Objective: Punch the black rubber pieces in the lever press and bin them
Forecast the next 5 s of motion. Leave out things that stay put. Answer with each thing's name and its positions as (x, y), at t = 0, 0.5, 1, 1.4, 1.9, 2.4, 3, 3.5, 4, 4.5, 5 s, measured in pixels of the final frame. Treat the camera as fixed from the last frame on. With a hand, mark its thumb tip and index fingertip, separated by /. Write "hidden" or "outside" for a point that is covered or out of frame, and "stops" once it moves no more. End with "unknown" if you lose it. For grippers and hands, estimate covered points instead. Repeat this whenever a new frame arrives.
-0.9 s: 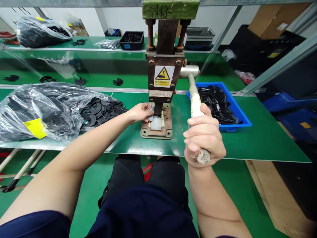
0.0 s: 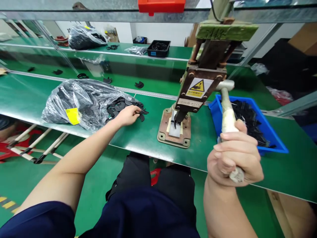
press lever with taped handle: (228, 122) (228, 121) (227, 122) (227, 122) (227, 122) (309, 58) outside stops
black crescent rubber piece: (174, 123) (174, 123) (174, 123) (174, 123) (174, 123) (174, 122) (164, 152) (162, 159) (158, 165) (155, 125) (153, 90)
black crescent rubber piece: (141, 113) (147, 111) (163, 116) (167, 120) (168, 119) (168, 120) (151, 149) (151, 156) (155, 164) (151, 122) (153, 90)
left hand: (140, 116)/(143, 113) (146, 113)/(148, 110) (169, 118)/(163, 117) (175, 120)/(166, 120) (174, 121)/(168, 120) (173, 120)/(170, 122) (167, 146)/(158, 145) (168, 151)/(159, 150) (167, 153)/(158, 155) (159, 121)/(152, 124) (163, 97)/(161, 98)
right hand: (224, 161)/(215, 157) (223, 159)/(217, 158) (226, 158)/(219, 158) (228, 158)/(218, 159) (232, 161)/(218, 158) unknown

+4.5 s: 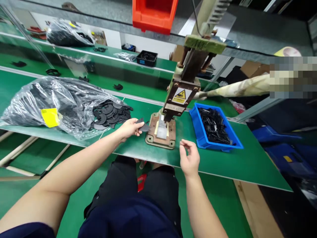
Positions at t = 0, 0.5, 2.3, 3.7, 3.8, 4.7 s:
press lever with taped handle: (250, 87) (250, 87) (250, 87) (250, 87) (250, 87) (259, 85)
black crescent rubber piece: (144, 126) (137, 92) stops
black crescent rubber piece: (141, 124) (137, 92) stops
small black strip: hidden hidden hidden (157, 160) (157, 159) (162, 125)
left hand: (147, 123)/(141, 126) (151, 102)/(149, 103) (152, 120)/(149, 121) (153, 162)/(157, 158) (153, 163)/(157, 159) (160, 123)/(156, 121)
right hand: (180, 148)/(181, 142) (188, 147)/(186, 144) unknown

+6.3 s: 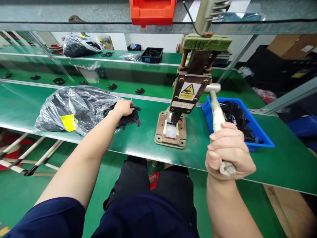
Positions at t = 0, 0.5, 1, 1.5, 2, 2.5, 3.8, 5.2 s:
black crescent rubber piece: hidden (139, 114) (142, 112) (161, 121) (167, 123) (168, 124) (167, 125) (170, 126)
left hand: (134, 109)/(133, 105) (138, 115)/(138, 113) (142, 113)/(143, 107) (165, 119)/(158, 121) (174, 122)/(170, 121) (174, 124)/(171, 122) (172, 124)/(170, 122) (144, 115)/(144, 112)

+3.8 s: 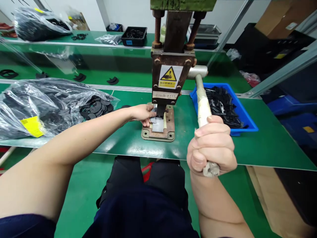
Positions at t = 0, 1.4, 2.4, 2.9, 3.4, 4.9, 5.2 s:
press lever with taped handle: (204, 111) (198, 108) (198, 111) (198, 111) (197, 110) (289, 25) (289, 25)
small black strip: (159, 116) (159, 116) (159, 116) (159, 116) (159, 116) (157, 147) (158, 157)
black crescent rubber piece: (153, 117) (157, 118) (157, 118) (157, 118) (157, 118) (151, 151) (153, 162)
black crescent rubber piece: hidden (125, 108) (135, 108) (143, 115) (142, 115) (84, 184) (78, 214)
left hand: (158, 116)/(157, 114) (128, 108)/(129, 105) (145, 110)/(141, 112) (153, 113)/(148, 116) (155, 114)/(148, 116) (145, 148)/(137, 149) (152, 157)/(141, 158)
right hand: (196, 152)/(197, 153) (193, 147)/(196, 150) (192, 149)/(198, 151) (193, 149)/(198, 152) (195, 149)/(199, 152) (150, 150)/(152, 146) (150, 155)/(153, 153)

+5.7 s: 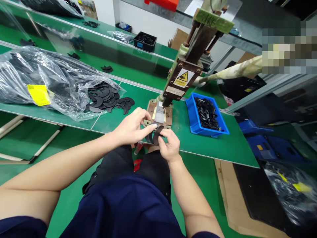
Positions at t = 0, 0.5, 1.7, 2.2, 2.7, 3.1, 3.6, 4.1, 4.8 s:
press lever with taped handle: (245, 69) (245, 69) (245, 69) (245, 69) (245, 69) (245, 69) (245, 69) (245, 69) (271, 63)
small black strip: (159, 135) (161, 135) (147, 74) stops
black crescent rubber piece: (158, 135) (158, 136) (147, 74) stops
black crescent rubber piece: (151, 134) (157, 134) (147, 74) stops
small black strip: hidden hidden hidden hidden hidden (211, 118) (166, 138) (157, 141) (160, 110)
left hand: (156, 128)/(151, 124) (161, 130)/(151, 134) (149, 87)/(147, 93) (147, 116)/(142, 122) (148, 119)/(140, 123) (147, 118)/(141, 123) (151, 134)/(152, 129) (156, 144)/(159, 137) (157, 109)/(159, 109)
right hand: (159, 138)/(158, 134) (160, 139)/(159, 135) (185, 132)/(182, 131) (210, 121)/(210, 121) (206, 120)/(210, 118) (211, 117)/(212, 117) (168, 141)/(168, 136) (160, 144)/(159, 140) outside

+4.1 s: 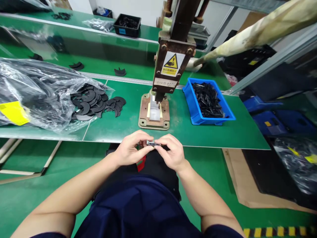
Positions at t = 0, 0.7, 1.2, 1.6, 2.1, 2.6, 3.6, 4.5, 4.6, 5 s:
press lever with taped handle: (255, 36) (299, 13) (217, 83) (200, 95) stops
small black strip: (153, 143) (154, 106) stops
black crescent rubber piece: hidden hidden hidden hidden (121, 99) (137, 103) (154, 107) stops
left hand: (151, 148)/(154, 140) (150, 106)/(153, 105) (151, 107)/(155, 107) (140, 106)/(144, 103) (122, 102)/(124, 97) (134, 106)/(136, 105) (159, 104)/(152, 106) stops

